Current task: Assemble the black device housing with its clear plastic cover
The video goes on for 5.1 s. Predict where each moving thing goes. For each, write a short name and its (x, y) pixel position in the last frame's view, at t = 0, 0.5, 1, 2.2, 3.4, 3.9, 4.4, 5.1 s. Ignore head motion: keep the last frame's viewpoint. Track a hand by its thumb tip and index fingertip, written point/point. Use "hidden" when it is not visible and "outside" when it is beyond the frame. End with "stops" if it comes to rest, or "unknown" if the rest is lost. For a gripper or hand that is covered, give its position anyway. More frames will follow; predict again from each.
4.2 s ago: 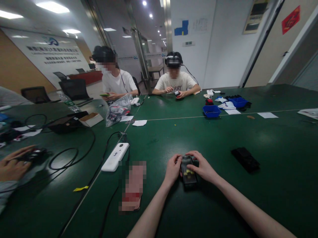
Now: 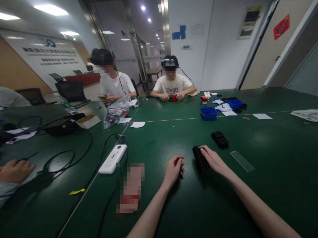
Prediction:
black device housing with copper parts: (200, 161) (190, 173) (189, 177) (188, 176) (189, 177) (189, 177) (189, 176) (189, 171)
clear plastic cover: (242, 161) (242, 161) (242, 161) (199, 168) (189, 173) (189, 174) (189, 174) (188, 170)
right hand: (202, 149)/(198, 150) (191, 159)/(188, 161) (194, 159)/(192, 160) (197, 162)/(192, 157) (187, 165)/(186, 158) (188, 165)/(185, 160) (187, 166)/(185, 158) (187, 164)/(185, 154)

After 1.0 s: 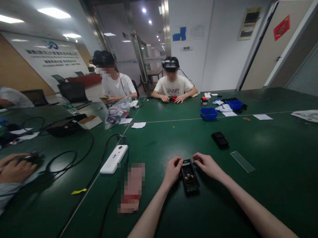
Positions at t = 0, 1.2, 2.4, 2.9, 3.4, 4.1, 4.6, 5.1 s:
black device housing with copper parts: (189, 177) (189, 176) (189, 177) (189, 177) (189, 176) (189, 171) (224, 160) (230, 160)
clear plastic cover: (242, 161) (199, 169) (189, 173) (189, 174) (189, 174) (189, 170) hidden hidden
right hand: (195, 160)/(192, 161) (197, 162)/(192, 158) (187, 165)/(186, 159) (188, 166)/(185, 160) (188, 166)/(185, 159) (187, 165)/(186, 155) (217, 160)/(211, 150) (234, 161)/(226, 150)

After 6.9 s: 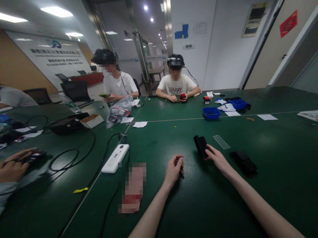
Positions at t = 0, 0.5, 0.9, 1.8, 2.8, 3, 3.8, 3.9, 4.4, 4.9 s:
black device housing with yellow parts: (201, 147) (185, 169) (188, 175) (188, 175) (189, 175) (189, 175) (189, 175) (189, 175) (189, 175) (188, 166)
clear plastic cover: (222, 141) (222, 141) (221, 142) (206, 160) (189, 169) (189, 170) (189, 173) (189, 172) (189, 172) (187, 165)
right hand: (205, 149)/(203, 143) (191, 167)/(186, 164) (208, 149)/(209, 139) (203, 158)/(199, 151) (188, 166)/(190, 155) (188, 168)/(189, 156) (189, 168)/(187, 159) (189, 169)/(187, 159) (188, 167)/(186, 159) (190, 165)/(187, 150)

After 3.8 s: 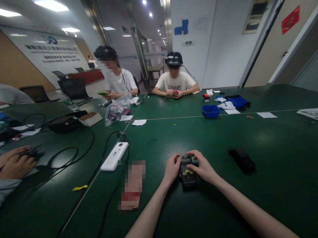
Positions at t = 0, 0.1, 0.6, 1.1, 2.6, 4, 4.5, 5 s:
black device housing with yellow parts: (188, 173) (188, 173) (189, 172) (188, 164) (220, 139) (224, 138) stops
black device housing with copper parts: (242, 161) (242, 161) (242, 161) (242, 161) (242, 161) (191, 167) (188, 172) (189, 172)
clear plastic cover: (188, 170) (188, 170) (188, 169) (187, 163) hidden hidden hidden hidden
left hand: (183, 157)/(184, 159) (182, 156)/(184, 159) (184, 158)/(183, 158) (183, 155)/(181, 152) (184, 157)/(184, 159) (184, 158)/(186, 155) (184, 160)/(185, 157) (184, 160)/(184, 158)
right hand: (188, 166)/(186, 156) (188, 166)/(186, 157) (187, 164)/(185, 157) (189, 162)/(186, 148) (216, 146)/(212, 138) (196, 157)/(192, 155) (193, 163)/(189, 159) (216, 150)/(212, 143)

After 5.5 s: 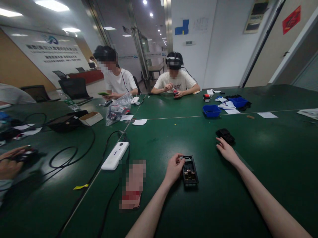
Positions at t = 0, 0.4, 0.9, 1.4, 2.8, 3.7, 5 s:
black device housing with copper parts: (190, 172) (190, 172) (189, 172) (189, 173) (189, 172) (234, 155) (250, 160)
clear plastic cover: (243, 161) (239, 159) (208, 166) (191, 165) (189, 169) hidden hidden
right hand: (217, 144)/(215, 138) (229, 153)/(232, 152) (203, 157)/(199, 154) (190, 161)/(191, 150) (190, 165)/(188, 156) (226, 157)/(220, 145) (225, 140)/(227, 132)

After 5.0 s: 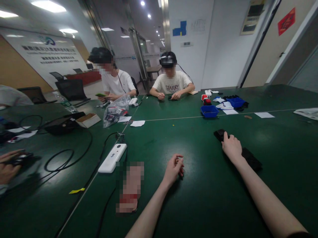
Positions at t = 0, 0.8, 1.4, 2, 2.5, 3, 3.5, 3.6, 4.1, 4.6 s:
black device housing with yellow parts: (222, 137) (200, 144) (185, 170) (186, 171) stops
clear plastic cover: hidden (224, 140) (224, 140) (224, 140) (207, 149) (200, 158) (199, 163) (198, 163) (190, 162) (187, 168)
right hand: (223, 140)/(225, 132) (205, 146)/(202, 140) (193, 158)/(190, 156) (209, 144)/(215, 138) (201, 153)/(201, 149) (199, 157)/(195, 151) (198, 158)/(193, 150) (198, 157)/(193, 150) (190, 158)/(193, 149) (186, 163)/(186, 153)

